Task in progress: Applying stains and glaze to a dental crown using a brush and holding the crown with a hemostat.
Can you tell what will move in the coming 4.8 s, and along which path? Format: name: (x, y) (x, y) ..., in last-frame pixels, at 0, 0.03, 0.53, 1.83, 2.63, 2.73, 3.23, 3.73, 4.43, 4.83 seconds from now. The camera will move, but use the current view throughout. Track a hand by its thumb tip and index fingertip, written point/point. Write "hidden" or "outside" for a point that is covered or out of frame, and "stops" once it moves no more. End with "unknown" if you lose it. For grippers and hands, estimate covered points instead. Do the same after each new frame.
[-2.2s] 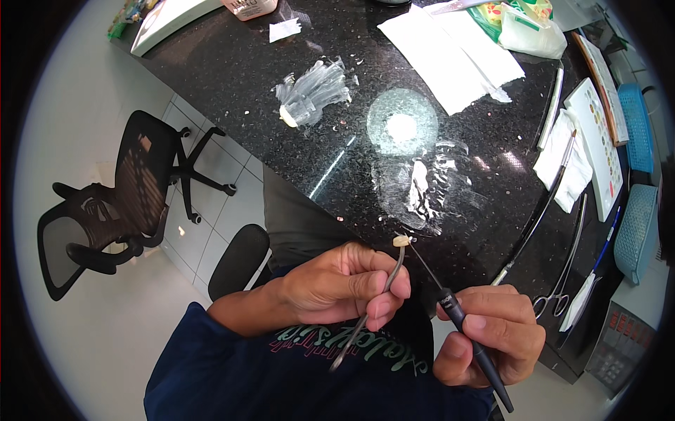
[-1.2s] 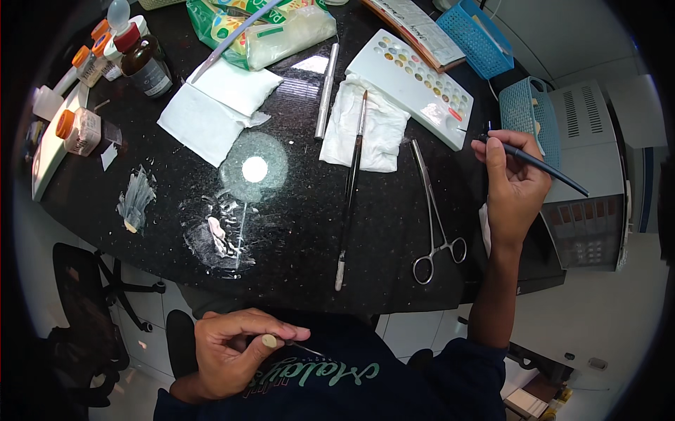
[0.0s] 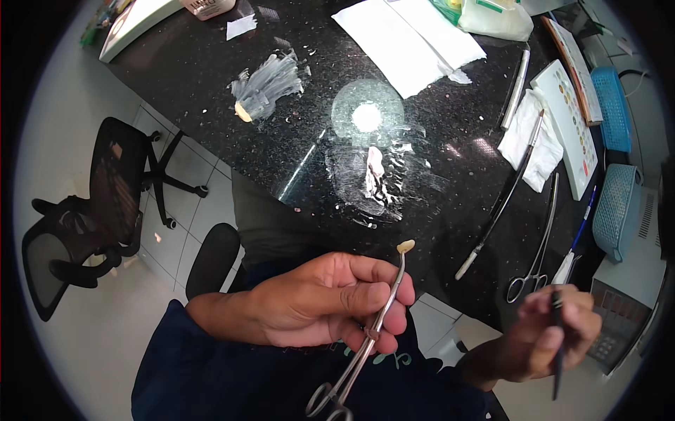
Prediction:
steel hemostat with dental crown: (371, 335) (370, 334) (355, 329) (357, 329) (352, 327) stops
fine dark blue stain brush: (558, 332) (540, 335) (458, 325) (454, 323) stops
left hand: (372, 282)/(406, 290) (368, 279)/(403, 289) (375, 275)/(388, 288) (360, 274)/(398, 285) (360, 272)/(392, 282) (360, 271)/(393, 282) (377, 280)/(387, 290) (378, 278)/(387, 288) (360, 271)/(395, 281) (360, 271)/(396, 282)
right hand: (562, 326)/(582, 296) (539, 336)/(559, 305) (422, 310)/(455, 301) (419, 309)/(450, 294) (432, 312)/(454, 296) stops

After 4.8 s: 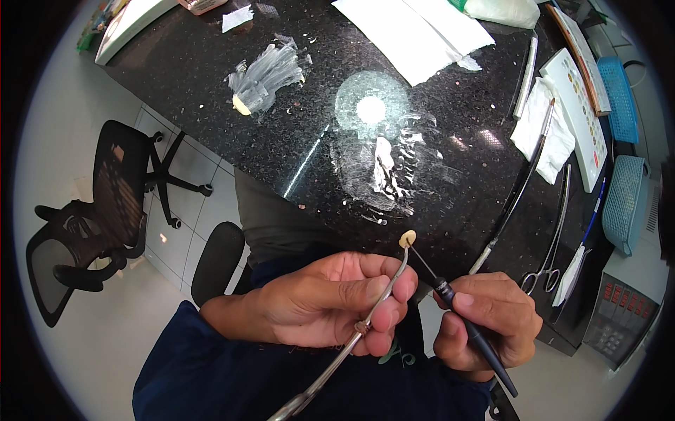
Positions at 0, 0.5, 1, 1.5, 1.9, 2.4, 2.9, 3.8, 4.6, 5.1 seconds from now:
steel hemostat with dental crown: (362, 328) (363, 331) (368, 324) (365, 324) (359, 340) (391, 354) (402, 351) hidden (445, 350) (448, 350)
fine dark blue stain brush: (467, 323) (469, 321) (471, 319) (476, 320) (616, 304) (616, 235) (611, 232) (503, 336) (504, 341) (501, 343)
left hand: (371, 270)/(408, 281) (372, 271)/(408, 283) (388, 272)/(404, 285) (386, 272)/(406, 281) (359, 285)/(384, 293) (383, 301)/(409, 309) (400, 290)/(425, 301) unknown
right hand: (446, 308)/(466, 293) (443, 308)/(466, 293) (434, 304)/(466, 292) (437, 305)/(469, 294) (613, 293)/(624, 268) (607, 205)/(609, 201) (603, 200)/(604, 198) (477, 321)/(507, 313) (480, 330)/(508, 322) (476, 330)/(504, 322)

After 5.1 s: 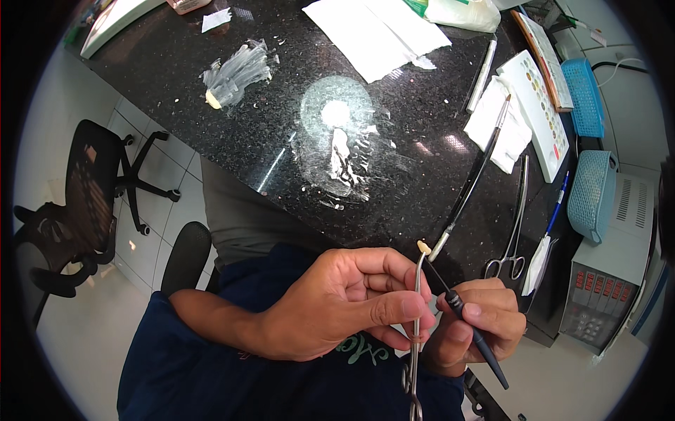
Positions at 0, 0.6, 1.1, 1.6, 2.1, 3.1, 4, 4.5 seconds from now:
steel hemostat with dental crown: (416, 335) (412, 322) (403, 323) (398, 334) (393, 338) (391, 340) (391, 340) (387, 334)
fine dark blue stain brush: (470, 326) (505, 310) (492, 312) (497, 312) (491, 302) (490, 304) (493, 307) (504, 287)
left hand: (414, 297)/(420, 291) (411, 308)/(409, 291) (407, 313)/(400, 295) (407, 315)/(412, 297) (405, 302)/(411, 299) (407, 304)/(410, 301) (405, 304)/(409, 302) (401, 285)/(408, 303)
right hand: (443, 315)/(470, 305) (489, 323)/(503, 289) (459, 312)/(484, 290) (475, 315)/(499, 297) (464, 301)/(484, 280) (461, 303)/(481, 280) (467, 305)/(491, 286) (492, 278)/(498, 265)

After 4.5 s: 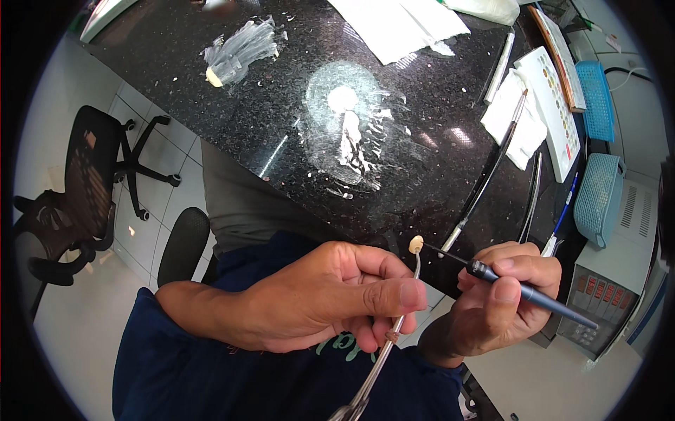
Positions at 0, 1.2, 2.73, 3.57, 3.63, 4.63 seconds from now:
steel hemostat with dental crown: (393, 333) (394, 334) (379, 266) (367, 281) (367, 280) (359, 281)
fine dark blue stain brush: (517, 288) (514, 288) (446, 336) (467, 322) (467, 321) (614, 279)
left hand: (411, 282)/(416, 300) (417, 287)/(414, 301) (376, 269)/(380, 258) (370, 266)/(375, 258) (371, 268)/(375, 258) (353, 266)/(355, 264)
right hand: (506, 279)/(510, 264) (502, 277)/(507, 265) (412, 322)/(447, 315) (426, 308)/(457, 301) (424, 307)/(455, 302) (610, 257)/(615, 246)

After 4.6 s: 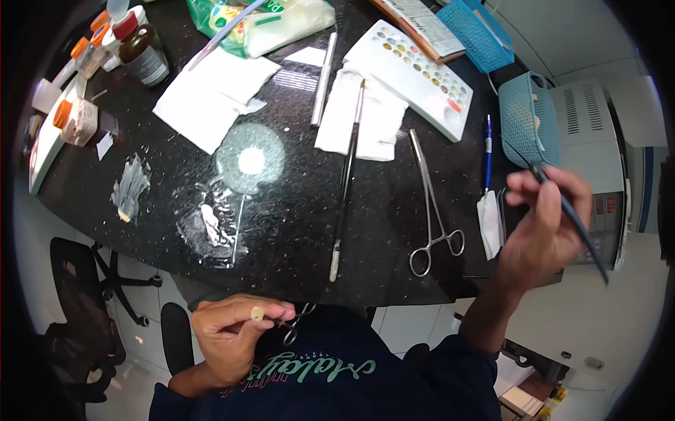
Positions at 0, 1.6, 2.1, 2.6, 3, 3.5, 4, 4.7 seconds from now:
fine dark blue stain brush: (564, 205) (384, 318) (358, 324) (356, 324) (355, 326) (352, 329) (354, 334) (357, 332)
left hand: (274, 312)/(280, 309) (277, 305)/(284, 296) (276, 305)/(284, 301) (277, 305)/(284, 297) stops
right hand: (545, 186)/(548, 169) (374, 319)/(387, 288) (323, 317)/(329, 302) (323, 316)/(330, 301) (322, 319)/(328, 306) (317, 323)/(322, 308) (317, 326)/(323, 314) (321, 324)/(330, 310)

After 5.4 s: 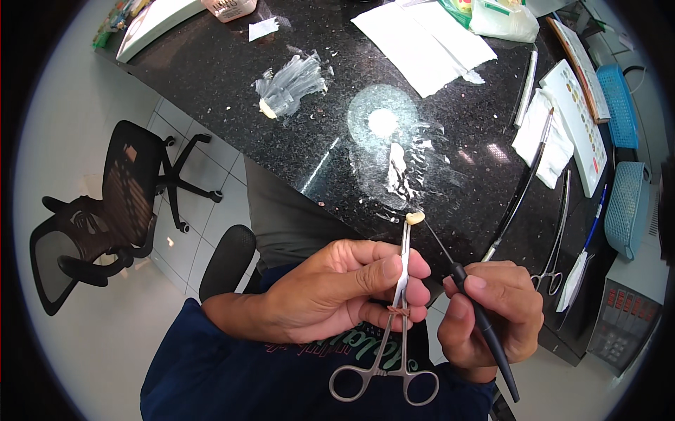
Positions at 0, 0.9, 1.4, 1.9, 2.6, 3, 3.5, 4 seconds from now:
steel hemostat with dental crown: (399, 307) (393, 296) (373, 287) (359, 284) (349, 284) (378, 298) (361, 303) (377, 294)
fine dark blue stain brush: (477, 310) (511, 326) (643, 233) (626, 188) (595, 214) (622, 236) (496, 202) (631, 133)
white stain palette: (578, 122) (578, 122) (578, 122) (578, 122) (566, 136) (580, 133) stops
long black brush with white end: (525, 192) (525, 192) (525, 192) (525, 192) (525, 192) (525, 192) (479, 169) (448, 154)
crumpled white tissue: (543, 140) (543, 140) (543, 140) (543, 140) (522, 149) (548, 150) stops
left hand: (385, 253)/(418, 266) (383, 266)/(402, 266) (358, 260)/(371, 260) (338, 255)/(341, 263) (331, 256)/(341, 259) (363, 272)/(370, 276) (339, 279)/(352, 282) (356, 276)/(357, 278)
right hand: (453, 295)/(479, 280) (488, 301)/(501, 282) (657, 186)/(646, 160) (624, 139)/(628, 123) (568, 203)/(614, 141) (606, 201)/(602, 181) (502, 228)/(498, 202) (608, 105)/(599, 101)

